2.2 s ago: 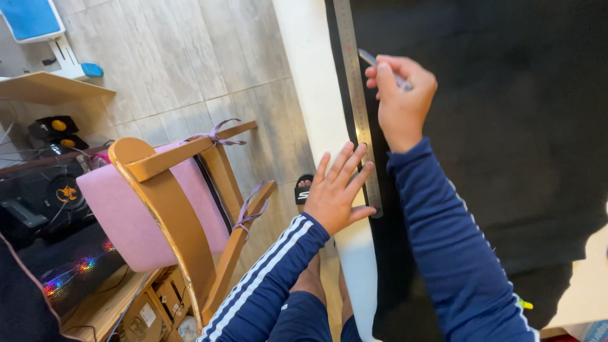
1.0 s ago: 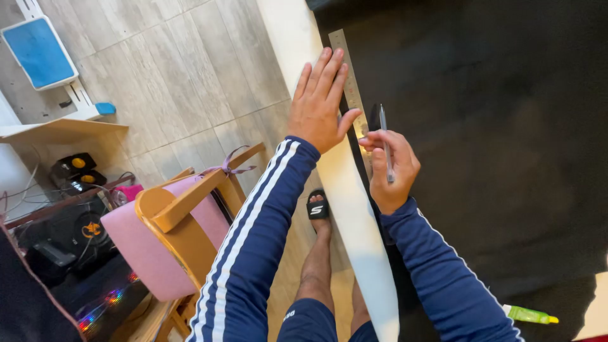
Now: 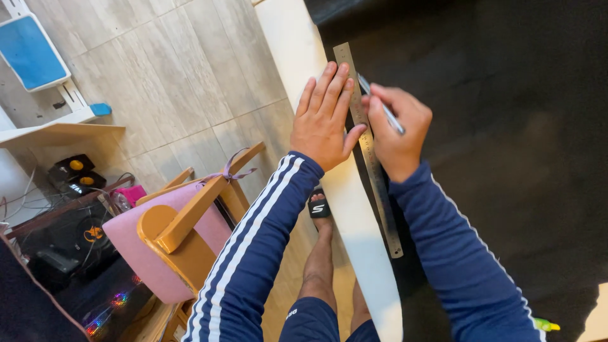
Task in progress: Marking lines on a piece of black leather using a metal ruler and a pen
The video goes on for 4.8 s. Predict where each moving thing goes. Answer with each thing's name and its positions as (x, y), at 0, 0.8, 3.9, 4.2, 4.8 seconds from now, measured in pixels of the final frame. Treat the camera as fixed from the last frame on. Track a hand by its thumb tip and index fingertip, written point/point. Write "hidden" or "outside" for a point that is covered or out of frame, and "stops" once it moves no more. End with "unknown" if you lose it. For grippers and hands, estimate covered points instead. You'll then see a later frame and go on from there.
metal ruler: (369, 152) (369, 157) (383, 179) stops
clear ballpoint pen: (381, 105) (373, 74) (417, 290) (417, 290) (405, 298)
right hand: (374, 97)/(370, 88) (367, 69)/(361, 60) (409, 287)/(408, 273) (410, 287)/(408, 273) (400, 288)/(401, 280)

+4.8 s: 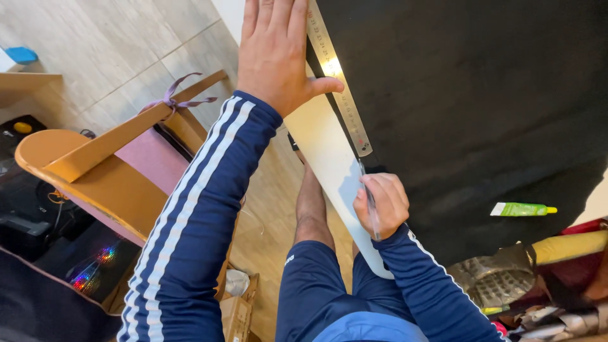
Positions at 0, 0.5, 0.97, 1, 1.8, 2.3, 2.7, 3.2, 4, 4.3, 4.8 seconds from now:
metal ruler: (328, 57) (326, 54) (324, 51) (323, 54) (325, 46) (309, 14) outside outside outside outside outside
clear ballpoint pen: (370, 199) (367, 198) (363, 196) (362, 194) (320, 118) (303, 81) (319, 56) (304, 57) outside (340, 18) (367, 5)
left hand: (349, 81)/outside (348, 82)/outside (344, 85)/outside (344, 86)/outside (310, 33)/outside outside outside outside outside outside outside
right hand: (362, 189)/(364, 181) (360, 184)/(360, 177) (358, 177)/(355, 171) (358, 176)/(355, 171) (311, 96)/(309, 86) (292, 54)/(290, 45) (310, 28)/(303, 18) (293, 35)/(291, 33) outside outside outside

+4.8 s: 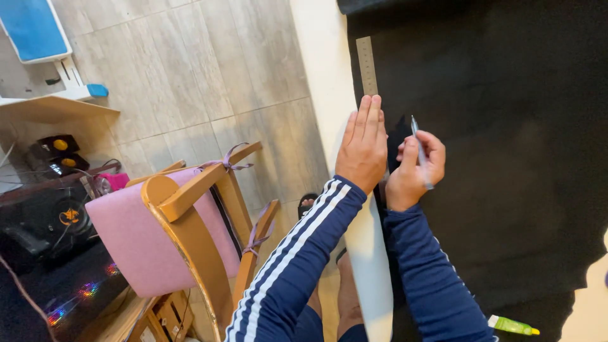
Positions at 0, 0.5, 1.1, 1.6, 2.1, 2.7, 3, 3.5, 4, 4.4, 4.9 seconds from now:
metal ruler: (371, 91) (369, 94) (370, 82) (386, 185) (386, 182) (384, 171) (381, 161) (382, 182) (381, 192) (388, 206) (384, 192)
clear ballpoint pen: (421, 152) (392, 111) (381, 112) (372, 93) (369, 70) (372, 70) (460, 230) (449, 301) (453, 313) (455, 328) (455, 327)
left hand: (385, 130)/(382, 109) (377, 134)/(382, 114) (374, 136)/(380, 130) (379, 140)/(381, 132) (375, 141)/(381, 135) (375, 140)/(379, 136) (378, 133)/(381, 119) (385, 139)/(385, 118) (381, 158)/(382, 141) (387, 184)/(387, 162) (417, 279)/(438, 244)
right hand: (415, 138)/(418, 135) (381, 97)/(377, 91) (371, 101)/(370, 101) (363, 81)/(365, 86) (360, 58)/(361, 63) (362, 57)/(364, 61) (449, 231)/(442, 204) (414, 310)/(433, 290) (419, 325)/(437, 309) (422, 333)/(441, 323) (426, 329)/(443, 322)

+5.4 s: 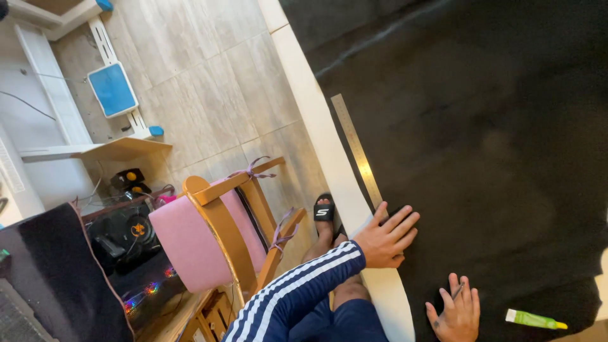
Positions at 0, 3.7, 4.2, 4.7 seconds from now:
metal ruler: (364, 168) (320, 37) stops
clear ballpoint pen: (455, 294) (347, 116) stops
right hand: (429, 302)/(443, 293) (325, 123)/(337, 115) stops

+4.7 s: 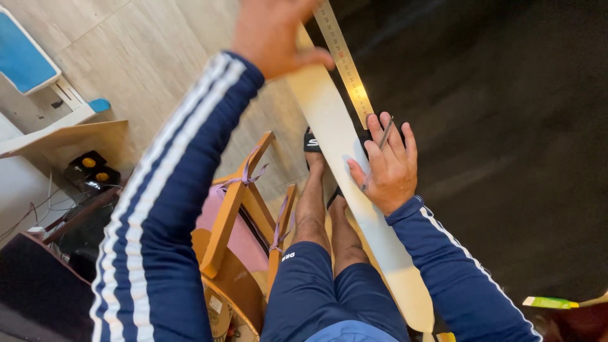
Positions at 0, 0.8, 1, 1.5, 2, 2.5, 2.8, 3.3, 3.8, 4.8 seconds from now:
metal ruler: (329, 27) (333, 40) (335, 40) (335, 40) (334, 39) (335, 41) stops
left hand: (349, 74)/outside (345, 64)/(335, 10) (362, 69)/(332, 4) (362, 69)/outside (362, 71)/outside (363, 84)/(326, 3) (365, 84)/(323, 1) (364, 80)/(317, 7) (362, 79)/(319, 8) (351, 75)/(316, 8)
right hand: (348, 159)/(366, 148) (348, 161)/(367, 150) (360, 156)/(372, 147) (379, 151)/(376, 151) stops

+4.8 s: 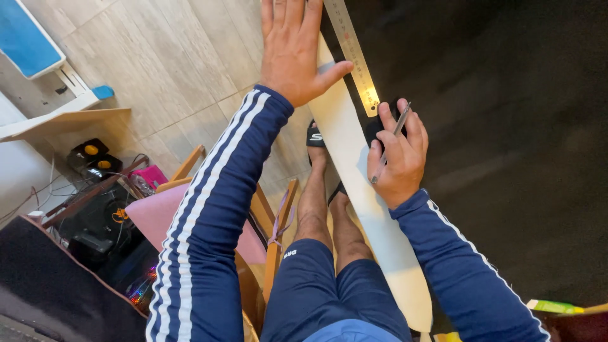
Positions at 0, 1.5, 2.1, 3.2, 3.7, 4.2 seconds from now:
clear ballpoint pen: (392, 141) (395, 141) (394, 140) (402, 173) (414, 136) (409, 131)
left hand: (356, 59)/outside (358, 57)/outside (356, 52)/outside (359, 53)/outside (364, 56)/(343, 8) (376, 92)/(341, 29)
right hand: (380, 139)/(378, 141) (378, 138)/(383, 146) (379, 138)/(381, 146) (391, 170)/(386, 168) (406, 121)/(408, 120) (398, 116)/(399, 119)

